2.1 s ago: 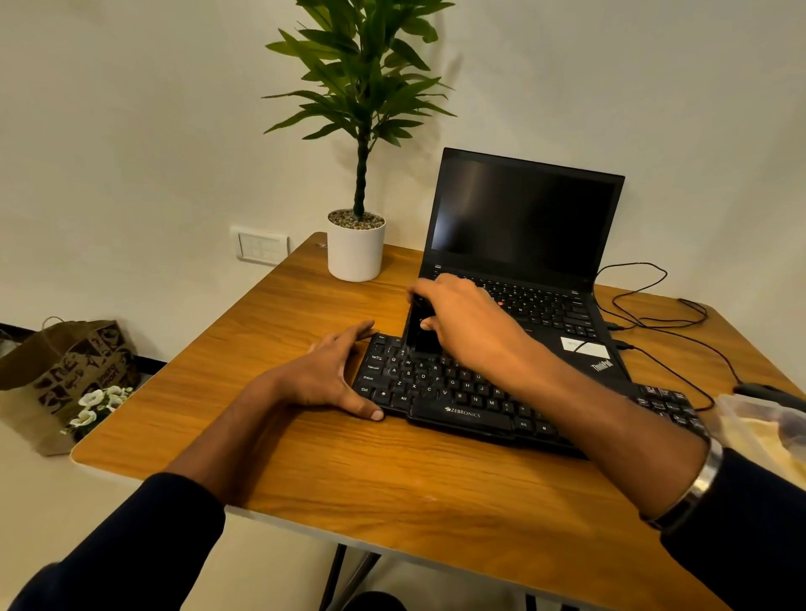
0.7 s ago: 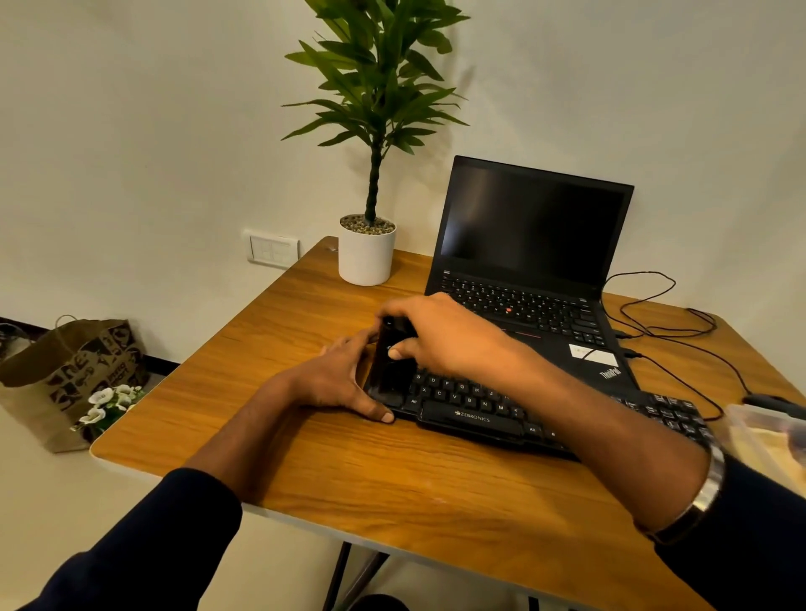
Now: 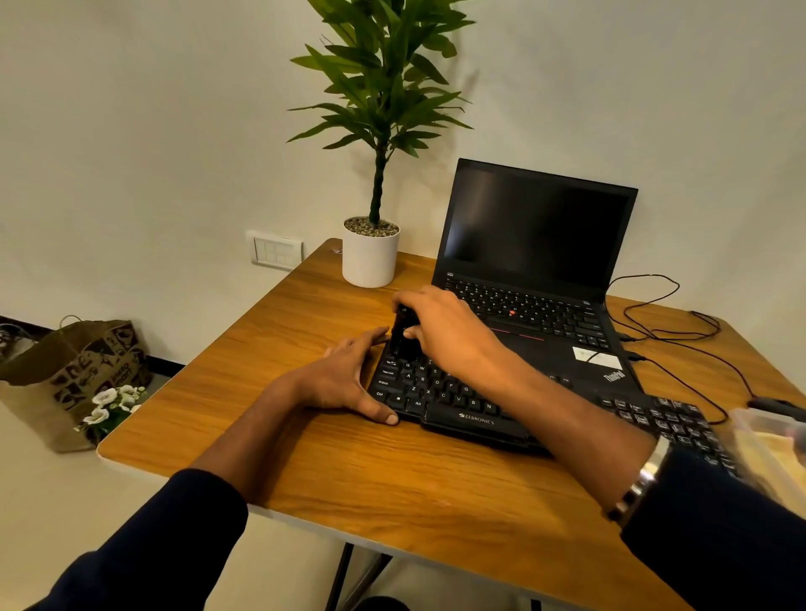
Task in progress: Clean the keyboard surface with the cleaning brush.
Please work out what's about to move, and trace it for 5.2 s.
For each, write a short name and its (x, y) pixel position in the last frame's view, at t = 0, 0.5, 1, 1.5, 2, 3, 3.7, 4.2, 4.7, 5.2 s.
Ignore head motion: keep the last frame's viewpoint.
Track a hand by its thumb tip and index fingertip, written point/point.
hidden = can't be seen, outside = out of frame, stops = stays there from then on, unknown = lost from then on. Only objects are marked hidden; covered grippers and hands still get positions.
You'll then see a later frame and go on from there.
small black cleaning brush: (404, 336) (438, 352) (462, 371) (513, 344) (556, 413) (555, 400) (577, 404) (595, 404) (590, 373) (634, 423)
right hand: (412, 331)/(391, 311) (443, 340)/(427, 315) (464, 362)/(446, 340) (518, 343)/(502, 320) (555, 402)/(533, 382) (548, 389)/(530, 366) (576, 393)/(556, 372) (593, 400)/(572, 377) (592, 371)/(573, 344) (637, 415)/(613, 393)

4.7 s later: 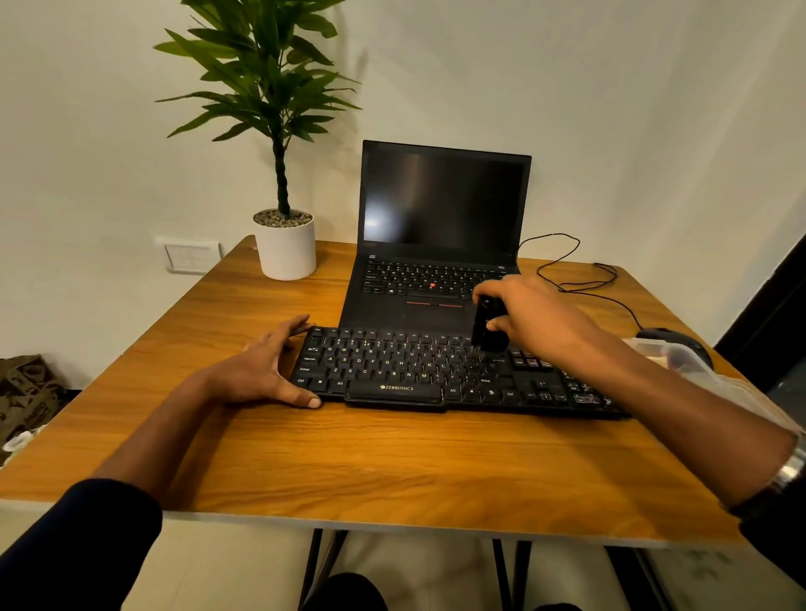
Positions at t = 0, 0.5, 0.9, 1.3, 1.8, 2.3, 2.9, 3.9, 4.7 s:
small black cleaning brush: (490, 328) (524, 364) (509, 313) (497, 333) (531, 304) (575, 321) (541, 327) (575, 327) (576, 348)
right hand: (491, 325)/(473, 304) (526, 357)/(505, 341) (514, 309)/(497, 291) (500, 327)/(481, 308) (536, 296)/(527, 268) (578, 317)/(563, 298) (546, 322)/(531, 303) (575, 325)/(562, 303) (577, 342)/(561, 318)

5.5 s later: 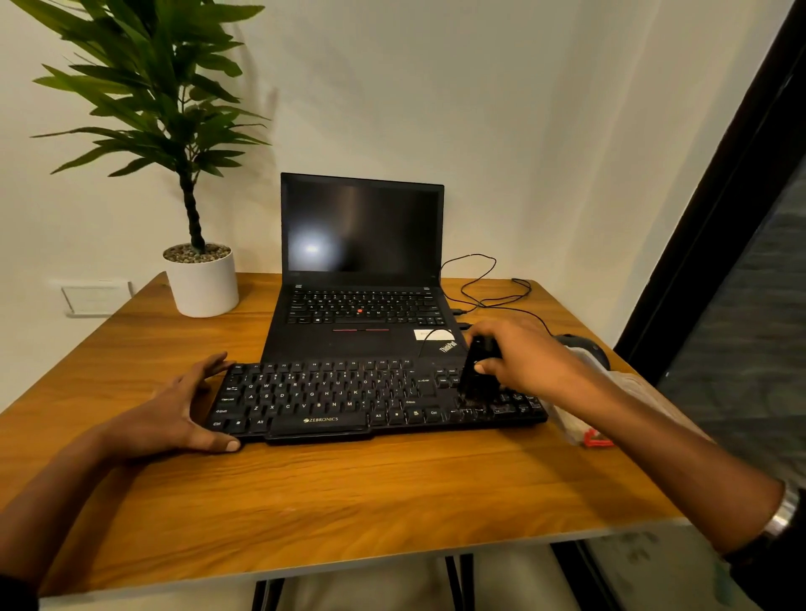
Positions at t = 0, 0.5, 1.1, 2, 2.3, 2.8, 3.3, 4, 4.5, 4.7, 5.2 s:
small black cleaning brush: (479, 370) (497, 378) (474, 379) (465, 352) (465, 375) (452, 339) (456, 333) (463, 332) (471, 355) (476, 331) (471, 357)
left hand: (229, 449)/(233, 351) (230, 450)/(231, 350) (228, 449)/(232, 351) (228, 450)/(233, 350) (230, 449)/(234, 350) (229, 449)/(233, 351) (229, 449)/(232, 351) (228, 449)/(231, 351) (231, 452)/(234, 351) (231, 452)/(233, 352) (368, 441)/(356, 340)
right hand: (475, 366)/(465, 344) (497, 371)/(482, 347) (476, 367)/(459, 347) (467, 346)/(450, 329) (467, 363)/(445, 349) (455, 336)/(439, 321) (459, 329)/(442, 316) (467, 332)/(451, 320) (477, 345)/(457, 331) (476, 332)/(461, 316) (477, 348)/(457, 333)

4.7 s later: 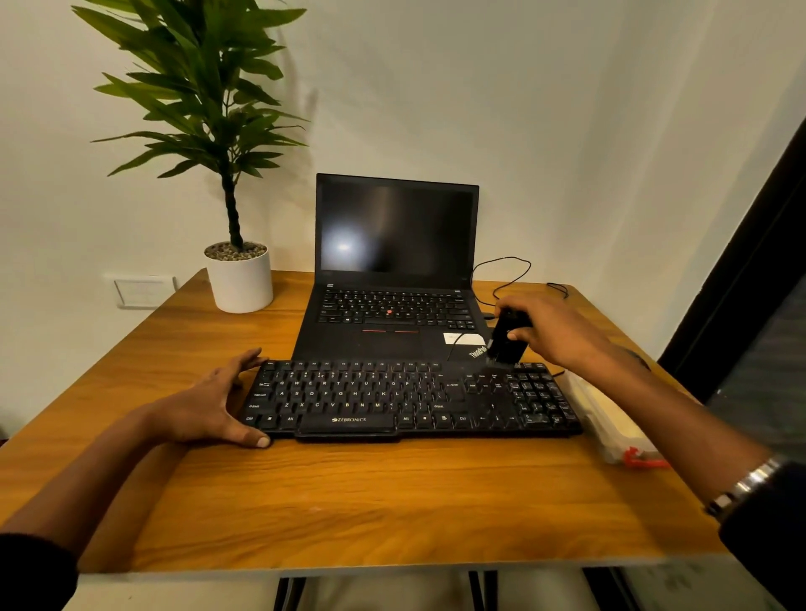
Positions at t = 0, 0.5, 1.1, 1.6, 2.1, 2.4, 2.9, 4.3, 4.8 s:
small black cleaning brush: (509, 338) (503, 365) (508, 376) (511, 389) (510, 356) (522, 401) (526, 336) (526, 338) (512, 339)
left hand: (261, 447)/(266, 348) (394, 446)/(385, 342) (394, 448)/(386, 354) stops
right hand: (508, 339)/(493, 322) (509, 356)/(489, 339) (516, 364)/(495, 350) (515, 383)/(493, 365) (516, 352)/(497, 331) (528, 386)/(505, 370) (532, 335)/(517, 314) (532, 331)/(517, 315) (518, 335)/(502, 318)

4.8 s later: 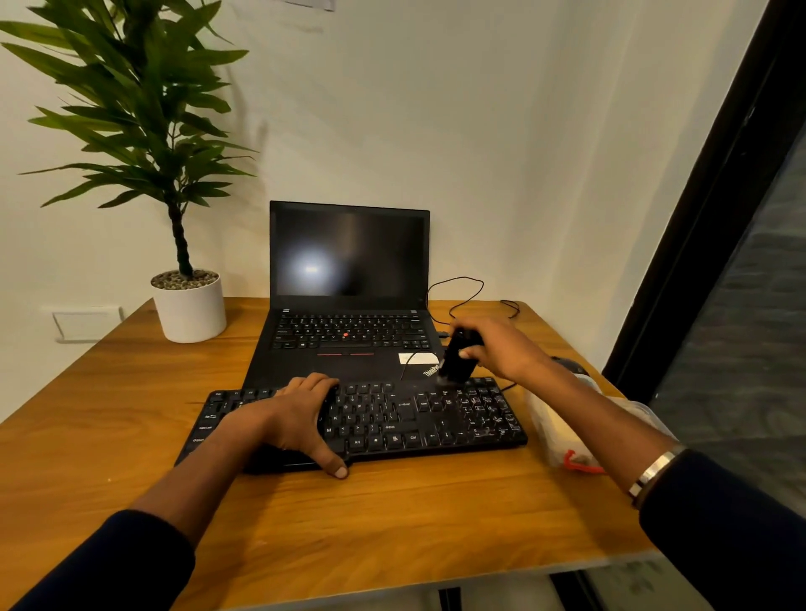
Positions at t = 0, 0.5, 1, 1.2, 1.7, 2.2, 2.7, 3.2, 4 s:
small black cleaning brush: (458, 357) (500, 352) (483, 367) (511, 357) (479, 372) (471, 371) (507, 364) (479, 379) (483, 384)
right hand: (464, 352)/(448, 337) (506, 346)/(491, 327) (490, 361)/(477, 343) (518, 354)/(504, 335) (486, 365)/(472, 343) (473, 367)/(459, 349) (514, 360)/(498, 341) (484, 372)/(469, 351) (487, 378)/(474, 358)

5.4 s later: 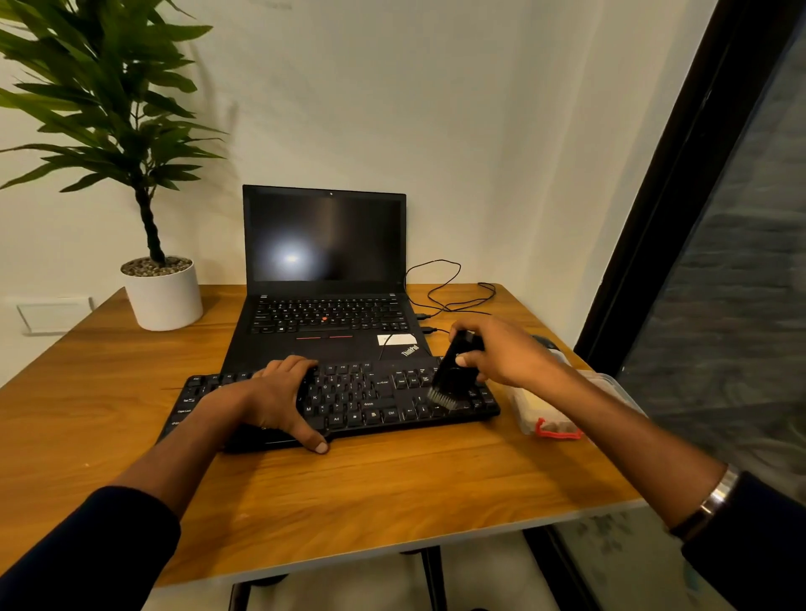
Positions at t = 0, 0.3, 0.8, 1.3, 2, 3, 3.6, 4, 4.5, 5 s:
small black cleaning brush: (455, 368) (492, 371) (458, 376) (475, 364) (450, 351) (475, 363) (460, 324) (486, 363) (464, 333) (495, 368)
right hand: (459, 357)/(446, 334) (497, 364)/(486, 348) (459, 368)/(447, 343) (477, 355)/(465, 338) (457, 347)/(437, 335) (478, 356)/(460, 346) (471, 323)/(450, 310) (492, 357)/(473, 344) (475, 325)/(457, 312) (501, 362)/(482, 346)

